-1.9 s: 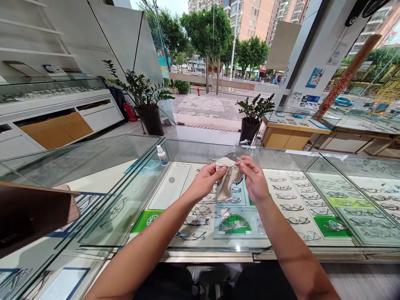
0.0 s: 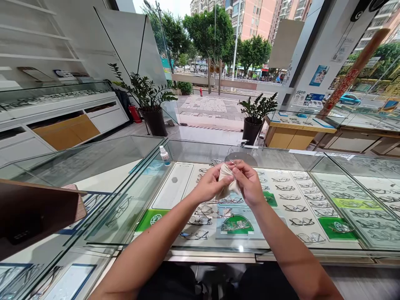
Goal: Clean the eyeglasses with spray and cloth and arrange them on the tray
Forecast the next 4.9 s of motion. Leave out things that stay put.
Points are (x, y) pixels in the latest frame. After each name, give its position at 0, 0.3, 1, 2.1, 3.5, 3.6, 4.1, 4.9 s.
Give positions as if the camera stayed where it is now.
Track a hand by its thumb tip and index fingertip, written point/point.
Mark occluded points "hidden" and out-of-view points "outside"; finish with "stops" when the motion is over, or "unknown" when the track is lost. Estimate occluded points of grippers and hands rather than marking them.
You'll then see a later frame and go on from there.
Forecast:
beige cleaning cloth: (226, 179) (225, 183) (199, 156) (181, 172) stops
thin metal-rimmed eyeglasses: (229, 165) (230, 164) (236, 163) (228, 167) (232, 117) (232, 118) (231, 120) (232, 122)
left hand: (234, 176)/(237, 170) (232, 177)/(235, 178) (195, 145)/(197, 149) (229, 171)/(221, 155) (225, 125)/(207, 108) (225, 125)/(208, 109) (224, 127)/(205, 112) (226, 128)/(208, 114)
right hand: (234, 168)/(231, 169) (235, 168)/(232, 169) (249, 160)/(245, 160) (239, 166)/(237, 169) (240, 126)/(257, 119) (240, 125)/(257, 118) (238, 128)/(254, 119) (239, 129)/(253, 121)

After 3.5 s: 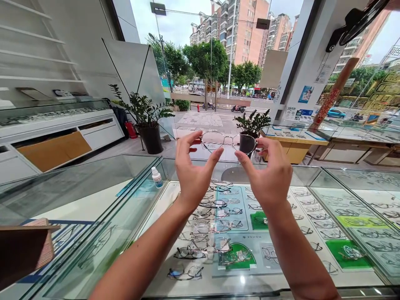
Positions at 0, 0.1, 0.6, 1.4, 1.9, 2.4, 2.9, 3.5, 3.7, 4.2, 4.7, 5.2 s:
left hand: (222, 149)/(203, 133) (222, 149)/(204, 134) (221, 151)/(201, 137) (222, 152)/(204, 138) (223, 153)/(208, 139) (221, 152)/(207, 140) (222, 154)/(204, 141) (222, 152)/(205, 139) stops
right hand: (237, 151)/(254, 142) (237, 150)/(254, 141) (236, 152)/(251, 141) (236, 152)/(250, 143) (239, 151)/(254, 142) (240, 151)/(253, 140) (238, 153)/(248, 140) (237, 152)/(248, 142) (238, 152)/(248, 140) (237, 152)/(246, 138) stops

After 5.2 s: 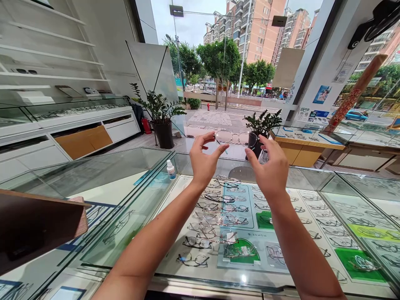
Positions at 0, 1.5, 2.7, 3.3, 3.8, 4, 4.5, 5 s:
thin metal-rimmed eyeglasses: (237, 139) (236, 139) (248, 154) (244, 148) (234, 170) (233, 182) stops
left hand: (228, 144)/(216, 134) (227, 145)/(216, 129) (236, 160)/(233, 135) (243, 153)/(239, 156) (228, 170)/(226, 172) (221, 182)/(222, 184) (219, 191)/(220, 191) (223, 188)/(223, 188)
right hand: (248, 148)/(257, 136) (258, 143)/(253, 141) (244, 157)/(243, 158) (241, 155)/(234, 152) (251, 151)/(267, 171) (248, 152)/(269, 174) (245, 155)/(267, 174) (243, 158)/(265, 175)

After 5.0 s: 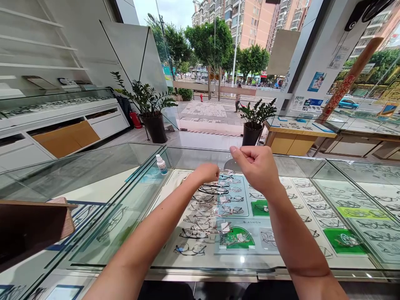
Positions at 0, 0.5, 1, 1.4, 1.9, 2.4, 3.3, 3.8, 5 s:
black round-rimmed eyeglasses: hidden (222, 177) (226, 160) (224, 138) (227, 139) (213, 139) (224, 149) (224, 141) (227, 141)
left hand: (216, 180)/(217, 180) (220, 175)/(220, 177) (222, 159)/(221, 161) (224, 141)/(223, 140) (227, 143)/(223, 143) (216, 139)/(211, 143) (224, 150)/(220, 154) (227, 144)/(221, 146) (226, 142)/(222, 144)
right hand: (232, 149)/(255, 166) (232, 150)/(253, 168) (241, 144)/(258, 162) (233, 147)/(231, 148) (236, 146)/(236, 150) (253, 137)/(251, 140) (247, 142)/(245, 142) (246, 141)/(244, 139) (223, 151)/(222, 143)

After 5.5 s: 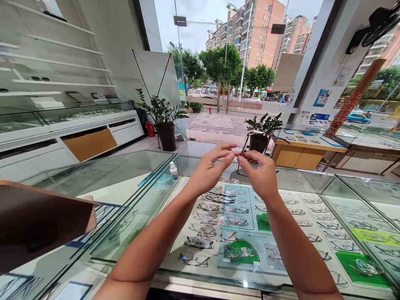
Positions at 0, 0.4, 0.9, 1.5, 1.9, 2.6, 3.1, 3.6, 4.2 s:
black round-rimmed eyeglasses: (243, 153) (249, 154) (249, 153) (240, 156) (226, 166) (240, 155) (240, 155) (229, 166) (232, 162)
small white spray bottle: (174, 172) (171, 170) (182, 166) (215, 154) (207, 161) (216, 162) (218, 161) hidden (196, 152)
left hand: (235, 154)/(241, 154) (177, 158)/(169, 151) unknown
right hand: (239, 158)/(236, 158) (248, 155)/(242, 155) (248, 154)/(243, 157) (239, 158)/(235, 165) (226, 168)/(221, 176) (240, 155)/(234, 160) (240, 156)/(234, 161) (229, 168)/(228, 176) (231, 165)/(228, 172)

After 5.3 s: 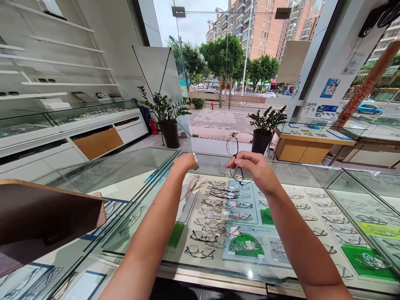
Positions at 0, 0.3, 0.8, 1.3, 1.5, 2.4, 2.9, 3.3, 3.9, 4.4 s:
beige cleaning cloth: (191, 186) (191, 186) (197, 179) hidden (222, 161) (232, 152) (235, 150) (237, 149) (232, 154) (233, 151)
left hand: (200, 167)/(194, 162) (209, 169)/(201, 169) unknown

